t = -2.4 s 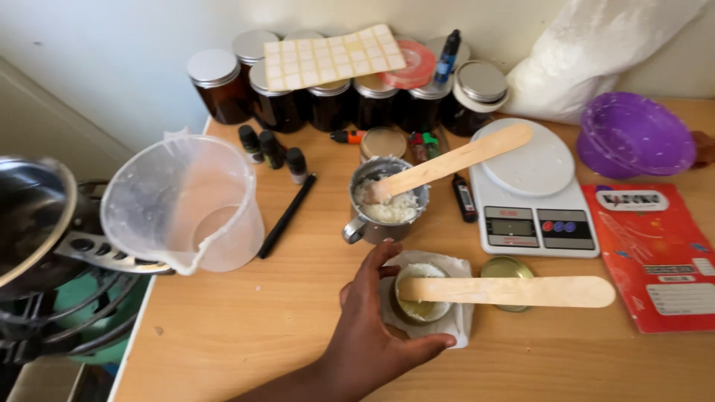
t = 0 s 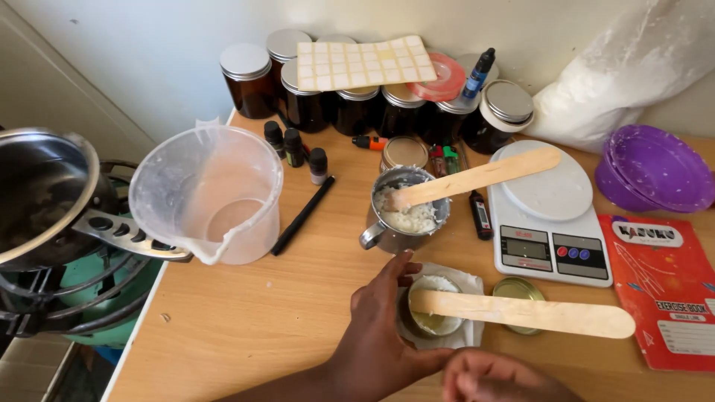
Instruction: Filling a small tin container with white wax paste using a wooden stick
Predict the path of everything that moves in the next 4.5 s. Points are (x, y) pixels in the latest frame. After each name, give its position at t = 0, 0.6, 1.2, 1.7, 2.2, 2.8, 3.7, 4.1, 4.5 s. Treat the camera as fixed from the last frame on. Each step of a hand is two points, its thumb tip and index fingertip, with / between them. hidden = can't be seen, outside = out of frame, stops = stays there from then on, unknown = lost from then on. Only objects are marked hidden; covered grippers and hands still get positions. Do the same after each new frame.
wooden stick: (521, 313) (510, 295) (556, 282) (530, 291) (530, 303) (527, 290) (521, 282) (486, 284) (499, 289)
left hand: (457, 355)/(408, 254) (447, 354)/(425, 260) (449, 352)/(429, 271) (447, 350)/(431, 274) stops
right hand: (471, 372)/(463, 393) (559, 263)/(539, 256) (711, 281)/(608, 248) (641, 313)/(563, 287) (643, 357)/(543, 316) (649, 327)/(540, 301) (649, 298)/(544, 290) (577, 282)/(508, 286) (607, 275)/(519, 297)

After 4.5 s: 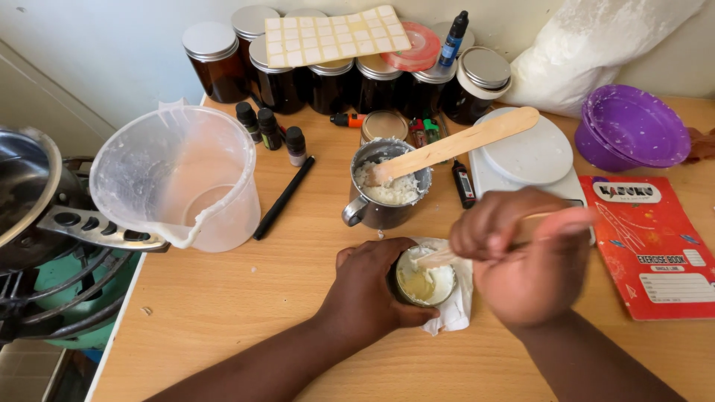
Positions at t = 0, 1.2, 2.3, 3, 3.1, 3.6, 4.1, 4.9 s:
wooden stick: (478, 245) (481, 243) (485, 257) (484, 250) (485, 247) (462, 249) (460, 272) (498, 243)
right hand: (581, 215)/(499, 252) (572, 231)/(500, 252) (584, 290)/(501, 276) (582, 268)/(502, 266) (583, 258)/(505, 262) (539, 255)/(483, 261) (503, 274)/(465, 290) (612, 233)/(519, 255)

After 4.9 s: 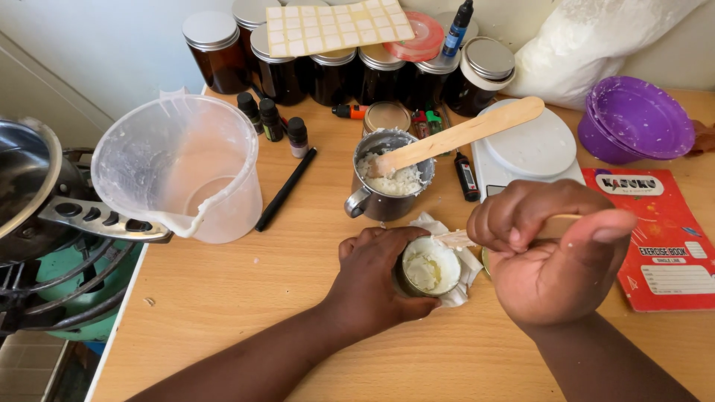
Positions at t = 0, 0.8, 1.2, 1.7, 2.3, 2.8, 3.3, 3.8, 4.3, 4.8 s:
wooden stick: (503, 232) (459, 239) (487, 227) (502, 243) (498, 240) (462, 246) (505, 233) (468, 242) (478, 230) (502, 239)
right hand: (620, 219)/(523, 245) (534, 215)/(481, 243) (586, 191)/(513, 235) (611, 245)/(520, 261) (604, 251)/(518, 259) (523, 236)/(477, 264) (623, 220)/(528, 248) (551, 240)/(493, 254) (571, 188)/(504, 237) (616, 223)/(523, 256)

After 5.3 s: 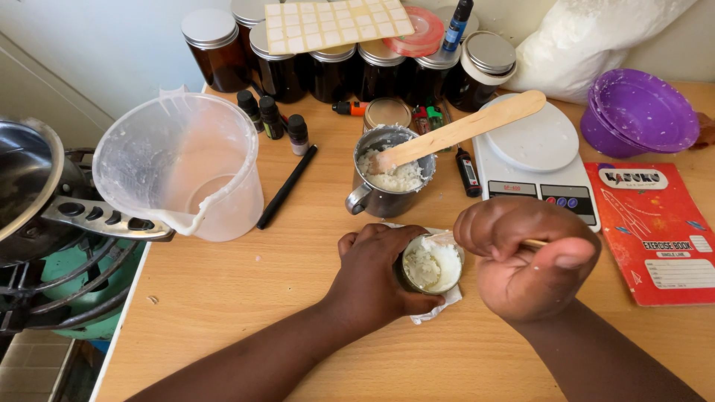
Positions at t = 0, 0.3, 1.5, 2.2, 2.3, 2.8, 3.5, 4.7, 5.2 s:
wooden stick: (483, 241) (464, 238) (487, 245) (474, 228) (495, 226) (492, 251) (490, 240) stops
left hand: (437, 308)/(428, 238) (436, 309)/(430, 240) (435, 305)/(431, 238) (438, 307)/(424, 230) (439, 308)/(423, 223) (438, 306)/(433, 234) stops
right hand: (580, 248)/(506, 257) (542, 228)/(486, 248) (589, 266)/(511, 265) (559, 192)/(500, 239) (609, 195)/(522, 241) (603, 276)/(519, 273) (596, 257)/(514, 257) (590, 248)/(512, 253) (586, 242)/(513, 251)

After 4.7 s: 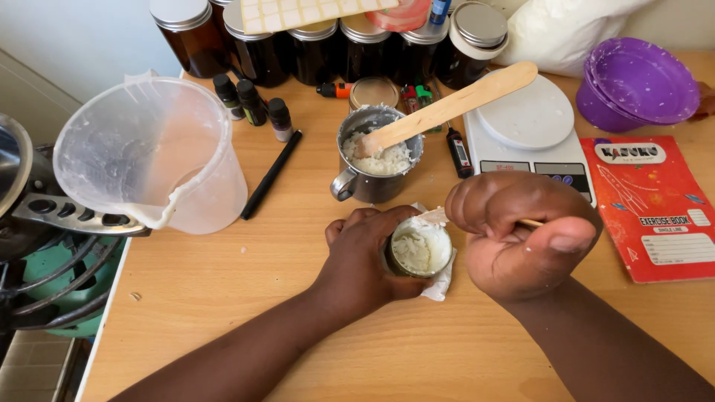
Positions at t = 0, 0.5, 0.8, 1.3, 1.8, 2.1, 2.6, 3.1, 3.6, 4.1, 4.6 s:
wooden stick: (480, 220) (478, 217) (474, 213) (445, 219) (485, 208) (495, 211) (459, 219) (452, 210) (499, 206) (477, 221) (473, 215)
white paper tissue: (441, 281) (441, 281) (441, 281) (441, 281) (441, 281) (441, 281) (441, 281) (446, 268) (450, 262) stops
left hand: (429, 289)/(422, 216) (428, 289)/(421, 219) (428, 289)/(421, 220) (427, 289)/(419, 220) (428, 290)/(411, 209) (428, 287)/(415, 217) (427, 289)/(418, 219) (419, 290)/(410, 208) (428, 288)/(416, 216) (425, 290)/(419, 221) (427, 291)/(418, 224)
right hand: (578, 226)/(499, 235) (574, 220)/(500, 232) (574, 210)/(501, 225) (518, 202)/(473, 226) (601, 169)/(512, 222) (624, 189)/(522, 225) (540, 215)/(482, 231) (527, 173)/(479, 220) (629, 175)/(525, 220) (577, 231)/(502, 238) (571, 221)/(501, 229)

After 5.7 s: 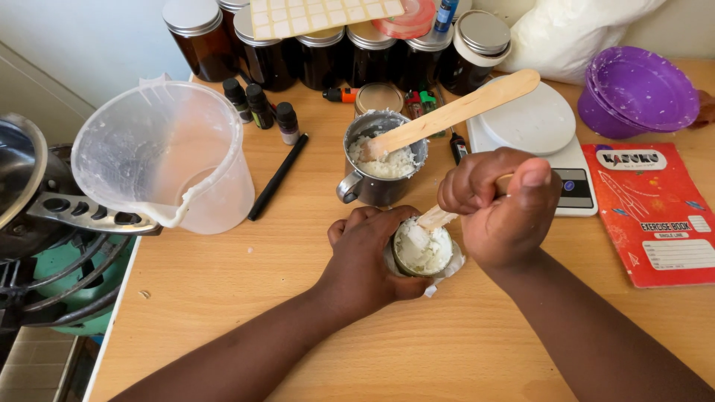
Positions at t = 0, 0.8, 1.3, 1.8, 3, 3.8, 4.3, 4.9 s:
wooden stick: (458, 205) (506, 206) (489, 218) (486, 211) (465, 213) (499, 216) (460, 241) (459, 230)
white paper tissue: (452, 265) (436, 280) (426, 291) stops
left hand: (431, 291)/(422, 226) (432, 287)/(417, 210) (430, 289)/(420, 222) (431, 288)/(423, 223) (428, 289)/(423, 235) (429, 287)/(416, 213) (425, 287)/(418, 219) (424, 287)/(419, 219)
right hand: (538, 165)/(489, 203) (629, 163)/(530, 217) (575, 207)/(512, 234) (578, 180)/(511, 227) (544, 203)/(490, 226) (609, 199)/(524, 236) (527, 279)/(475, 262) (520, 247)/(472, 246)

